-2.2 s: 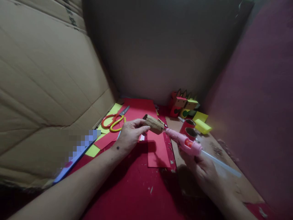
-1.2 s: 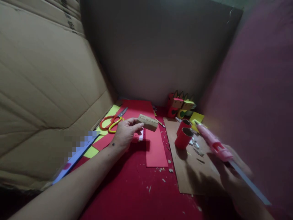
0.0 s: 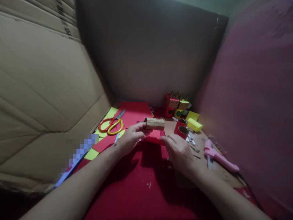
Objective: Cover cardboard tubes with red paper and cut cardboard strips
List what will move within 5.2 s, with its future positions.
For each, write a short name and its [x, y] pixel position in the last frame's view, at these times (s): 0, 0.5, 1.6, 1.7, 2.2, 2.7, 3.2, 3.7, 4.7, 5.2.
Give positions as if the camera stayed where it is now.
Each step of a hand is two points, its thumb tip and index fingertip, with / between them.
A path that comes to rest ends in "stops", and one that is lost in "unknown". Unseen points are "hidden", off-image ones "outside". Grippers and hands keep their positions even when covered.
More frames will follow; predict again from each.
red paper strip: [154, 139] [155, 134] [155, 135] [155, 135] [155, 137] [155, 136] [157, 134] [157, 132] [158, 135] [157, 135]
left hand: [145, 138]/[154, 126] [152, 131]/[156, 126] [153, 133]/[154, 128] [153, 134]/[154, 128] [151, 135]/[153, 129] [152, 135]/[153, 128] [151, 133]/[153, 126] [152, 130]/[152, 123] [155, 132]/[156, 127] [153, 129]/[151, 134]
right hand: [167, 142]/[160, 142] [167, 133]/[167, 131] [163, 133]/[162, 132] [162, 134]/[162, 132] [162, 135]/[160, 133] [162, 136]/[162, 132] [165, 133]/[166, 127] [165, 130]/[164, 124] [166, 129]/[167, 129] [165, 130]/[165, 128]

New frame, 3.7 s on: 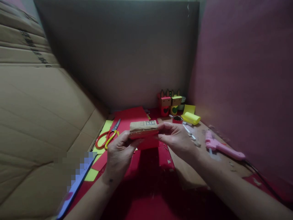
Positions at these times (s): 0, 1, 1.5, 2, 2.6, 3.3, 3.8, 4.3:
brown cardboard tube: [144, 126] [147, 129] [147, 129] [147, 129] [148, 129] [148, 130] [149, 132] [149, 133]
red paper strip: [147, 140] [149, 142] [149, 143] [149, 144] [150, 144] [150, 144] [152, 146] [152, 148]
left hand: [142, 139]/[141, 132] [145, 140]/[146, 135] [143, 138]/[142, 143] [143, 138]/[141, 146] [144, 138]/[146, 139] [144, 139]/[145, 144] [150, 142]/[149, 134] [149, 142]/[149, 136]
right hand: [155, 137]/[152, 131] [156, 135]/[156, 134] [155, 136]/[156, 134] [155, 136]/[157, 134] [156, 137]/[158, 135] [156, 139]/[159, 134] [155, 138]/[157, 135] [153, 141]/[151, 132]

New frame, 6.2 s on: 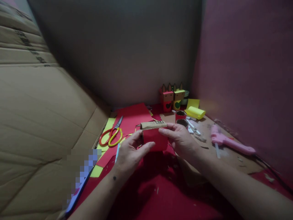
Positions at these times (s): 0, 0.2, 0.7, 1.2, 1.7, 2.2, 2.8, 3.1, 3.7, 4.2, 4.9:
brown cardboard tube: [153, 125] [153, 127] [152, 126] [156, 123] [158, 119] [159, 120] [158, 120] [158, 121] [156, 122] [156, 121] [159, 127]
red paper strip: [155, 140] [155, 141] [153, 144] [156, 141] [157, 139] [158, 140] [158, 141] [157, 142] [156, 143] [156, 152] [160, 147]
red and yellow scissors: [114, 134] [114, 134] [114, 134] [112, 132] [134, 159] [141, 159] [141, 159] [140, 160] [120, 144] [121, 137] [119, 139]
left hand: [154, 142]/[154, 132] [152, 140]/[153, 135] [116, 131]/[118, 121] [114, 135]/[110, 135] [131, 171]/[133, 164] [135, 176]/[136, 167] [135, 178]/[137, 170] [137, 180]/[139, 170] [120, 156]/[119, 156] [124, 135]/[120, 138] [146, 140]/[166, 140]
right hand: [160, 130]/[154, 123] [159, 131]/[154, 126] [159, 131]/[155, 126] [164, 129]/[162, 124] [167, 127]/[165, 121] [167, 127]/[166, 122] [166, 129]/[166, 124] [165, 129]/[164, 124] [165, 130]/[164, 124] [168, 129]/[166, 123] [172, 134]/[167, 122]

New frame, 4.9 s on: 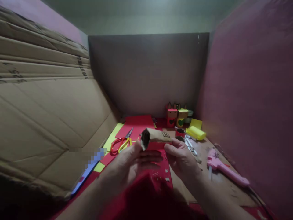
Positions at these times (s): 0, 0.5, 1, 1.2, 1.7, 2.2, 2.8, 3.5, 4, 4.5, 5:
brown cardboard tube: [156, 137] [150, 151] [151, 155] [153, 154] [150, 155] [148, 157] [148, 156] [157, 153] [156, 156] stops
red paper strip: [153, 153] [151, 162] [151, 148] [154, 150] [151, 158] [147, 150] [147, 153] [154, 148] [152, 150] stops
left hand: [144, 144]/[160, 149] [143, 139]/[157, 144] [151, 146]/[157, 141] [152, 152]/[159, 145] [149, 158]/[157, 149] [148, 149]/[152, 152] [151, 155]/[155, 145] [150, 148]/[152, 142] [143, 144]/[143, 147] [144, 145]/[144, 149] [141, 142]/[144, 145]
right hand: [164, 145]/[162, 135] [158, 161]/[152, 151] [153, 152]/[151, 152] [153, 151]/[150, 149] [162, 156]/[155, 151] [162, 153]/[158, 151] [153, 153]/[155, 149] [158, 150]/[158, 139] [159, 151]/[157, 141] [158, 151]/[157, 143] [159, 151]/[158, 144]

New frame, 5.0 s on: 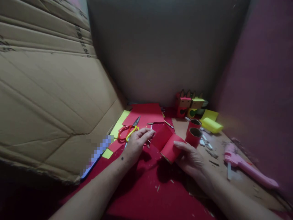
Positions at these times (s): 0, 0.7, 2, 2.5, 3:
brown cardboard tube: [172, 149] [174, 149] [182, 146] [178, 147] [177, 148]
red paper strip: [168, 142] [170, 144] [180, 140] [176, 141] [174, 143]
red and yellow scissors: [130, 131] [133, 131] hidden [144, 166] [147, 164]
left hand: [154, 132]/[156, 135] [133, 136]/[130, 133] unknown
right hand: [174, 143]/[172, 135] [175, 143]/[175, 137] [189, 141]/[187, 135] [185, 142]/[182, 133] [182, 144]/[180, 134]

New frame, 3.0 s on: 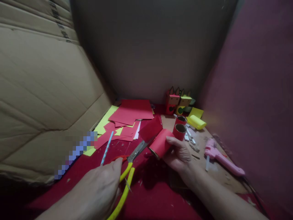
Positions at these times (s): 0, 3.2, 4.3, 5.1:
brown cardboard tube: [161, 144] [159, 147] [154, 144] [169, 146]
red paper strip: [158, 139] [159, 146] [154, 144] [170, 143]
red and yellow scissors: [130, 161] [132, 158] [124, 128] [121, 132]
small red paper offcut: hidden [143, 134] [137, 130] [137, 130]
left hand: [124, 180]/[125, 174] [125, 170]/[126, 170] [124, 133]/[122, 132] [170, 157]/[164, 137]
right hand: [166, 140]/[165, 130] [162, 143]/[159, 135] [157, 140]/[155, 134] [179, 148]/[170, 127]

